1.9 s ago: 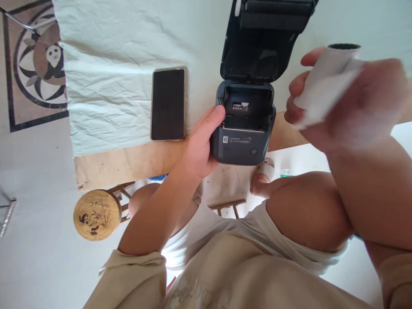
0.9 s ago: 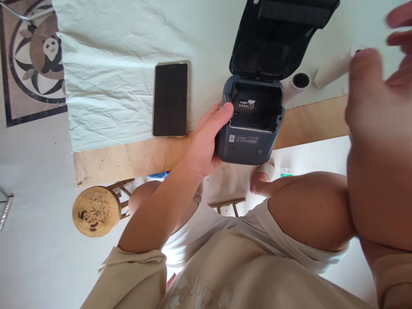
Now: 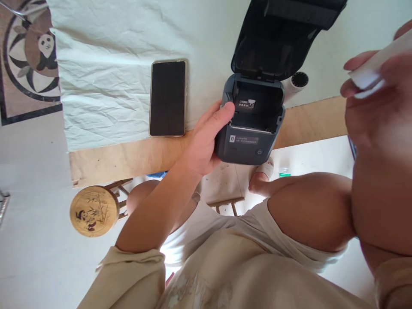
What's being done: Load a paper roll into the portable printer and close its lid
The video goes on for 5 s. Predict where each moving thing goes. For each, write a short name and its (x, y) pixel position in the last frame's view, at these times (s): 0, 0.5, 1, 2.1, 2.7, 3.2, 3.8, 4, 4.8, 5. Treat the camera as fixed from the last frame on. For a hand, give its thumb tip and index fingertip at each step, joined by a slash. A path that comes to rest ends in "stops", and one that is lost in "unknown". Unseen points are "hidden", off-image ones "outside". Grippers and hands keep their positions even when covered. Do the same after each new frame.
dark portable printer with hinged lid: (251, 108) (252, 112) (250, 114) (259, 110) (254, 112) (254, 117) (252, 116) (253, 118) (261, 113) (261, 114)
white paper roll with narrow black core: (318, 80) (283, 103) (275, 104) (260, 129) (256, 144) (248, 154) (248, 151) (242, 156) (264, 127) (269, 128)
left hand: (232, 102)/(243, 108) (238, 102)/(247, 106) (236, 102)/(245, 105) (256, 137)/(235, 83) (260, 137)/(225, 81) (246, 110)/(245, 106) (214, 95)/(250, 106) (217, 107)/(232, 118) (245, 106)/(253, 104) (250, 112)/(255, 102)

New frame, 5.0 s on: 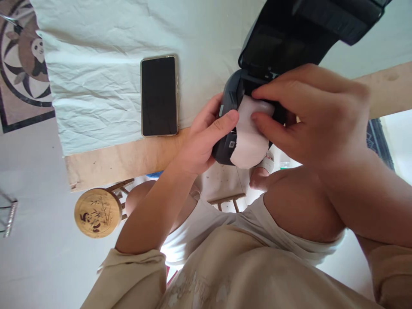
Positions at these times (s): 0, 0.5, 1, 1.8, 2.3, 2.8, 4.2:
dark portable printer with hinged lid: (251, 107) (250, 108) (238, 102) (241, 101) (241, 101) (245, 105) (246, 108)
white paper roll with wide black core: hidden hidden (288, 75) (288, 75) (314, 66) hidden (242, 143)
white paper roll with narrow black core: (254, 122) (265, 123) hidden hidden hidden hidden (336, 51)
left hand: (240, 106)/(246, 96) (236, 105)/(245, 97) (210, 93)/(236, 91) (213, 92)/(237, 97) (214, 92)/(235, 99) (230, 97)/(237, 94) (238, 120)/(232, 98)
right hand: (265, 116)/(258, 97) (270, 132)/(275, 93) unknown

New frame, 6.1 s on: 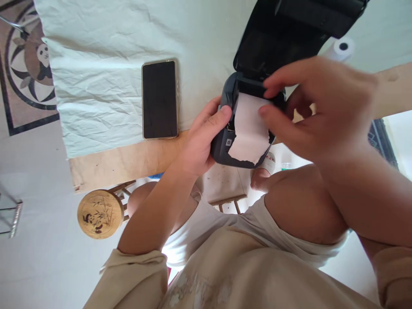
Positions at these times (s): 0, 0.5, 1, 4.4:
dark portable printer with hinged lid: (251, 107) (252, 111) (240, 106) (249, 106)
white paper roll with wide black core: (252, 118) (256, 125) (346, 53) hidden
white paper roll with narrow black core: (341, 51) (341, 51) hidden (247, 123)
left hand: (230, 100)/(240, 100) (236, 105)/(245, 99) (213, 95)/(240, 97) (245, 133)/(224, 79)
right hand: (295, 78)/(276, 54) (261, 127)/(266, 99) (345, 54)/(329, 41) (291, 81)/(281, 63)

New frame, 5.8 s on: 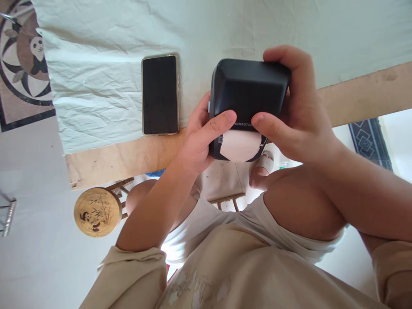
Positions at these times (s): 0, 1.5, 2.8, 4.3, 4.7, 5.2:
white paper roll with narrow black core: (240, 145) (243, 144) (251, 114) (342, 47) stops
left hand: (235, 99)/(234, 99) (214, 84)/(242, 91) (234, 95)/(239, 89) (224, 92)/(234, 86) (219, 91)/(230, 84) (220, 92)/(231, 87)
right hand: (251, 122)/(262, 61) (255, 121)/(270, 59) (348, 40)/(323, 55) (314, 72)/(351, 16) (275, 98)/(278, 64) unknown

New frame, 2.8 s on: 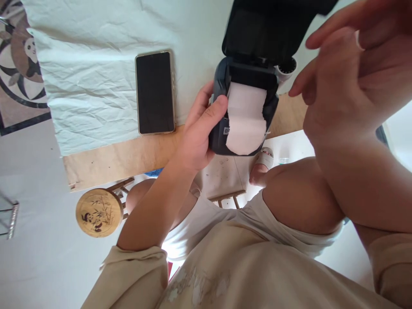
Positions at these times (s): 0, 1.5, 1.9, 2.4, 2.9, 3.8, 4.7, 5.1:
white paper roll with wide black core: (285, 71) (285, 71) (280, 68) (276, 74) (271, 83) (248, 112) (247, 141) (245, 141)
white paper roll with narrow black core: (247, 110) (336, 38) stops
left hand: (227, 91)/(232, 85) (216, 88)/(227, 81) (211, 87)/(224, 80) (212, 88)/(224, 83) (230, 89)/(235, 81) (246, 115)/(228, 83) (245, 101)/(238, 93) (243, 107)/(237, 92)
right hand: (339, 29)/(315, 46) (309, 65)/(345, 5) (270, 93)/(272, 58) unknown

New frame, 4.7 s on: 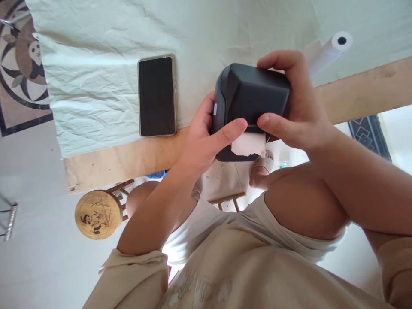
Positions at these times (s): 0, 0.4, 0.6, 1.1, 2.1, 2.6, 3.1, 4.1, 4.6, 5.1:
dark portable printer with hinged lid: (249, 110) (249, 111) (249, 111) (248, 110) (253, 107) (254, 110) (243, 102) stops
white paper roll with wide black core: (248, 144) (247, 145) (247, 144) (248, 143) (256, 116) (256, 121) (365, 30) (286, 76) stops
white paper roll with narrow black core: (330, 52) (330, 52) (330, 52) (330, 52) (330, 52) (330, 52) (330, 52) (330, 52) (305, 66) (267, 88)
left hand: (247, 106)/(240, 97) (245, 111)/(239, 97) (244, 110)/(238, 97) (243, 106)/(239, 98) (236, 108)/(240, 92) (240, 112)/(242, 93) (225, 94)/(235, 92) (224, 97)/(231, 93) (224, 97)/(229, 94) (233, 103)/(232, 86)
right hand: (257, 125)/(257, 69) (255, 130)/(258, 71) (254, 127)/(256, 71) (253, 126)/(256, 70) (344, 43)/(322, 40) (256, 122)/(262, 105) (384, 20)/(325, 31) (311, 71)/(331, 24) unknown

